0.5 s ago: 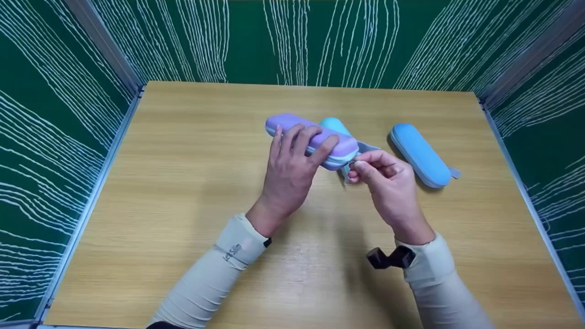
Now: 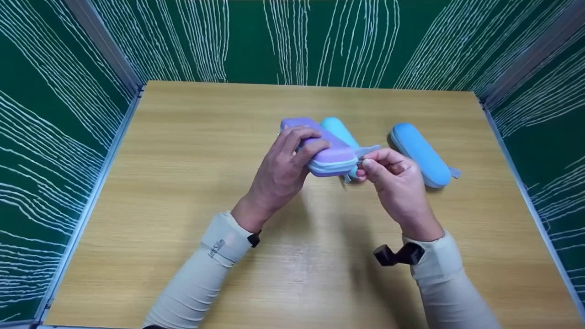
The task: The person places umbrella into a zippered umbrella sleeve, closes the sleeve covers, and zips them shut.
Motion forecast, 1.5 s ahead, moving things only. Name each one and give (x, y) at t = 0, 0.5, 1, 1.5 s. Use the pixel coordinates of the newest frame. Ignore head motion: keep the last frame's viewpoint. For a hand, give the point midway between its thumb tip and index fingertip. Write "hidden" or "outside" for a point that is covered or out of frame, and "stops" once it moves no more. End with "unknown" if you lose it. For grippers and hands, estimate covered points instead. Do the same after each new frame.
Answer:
purple zippered umbrella case: (319, 146) (322, 154) (283, 144) (262, 131)
left hand: (335, 150) (334, 158) (311, 144) (294, 130)
right hand: (376, 160) (369, 163) (388, 153) (400, 160)

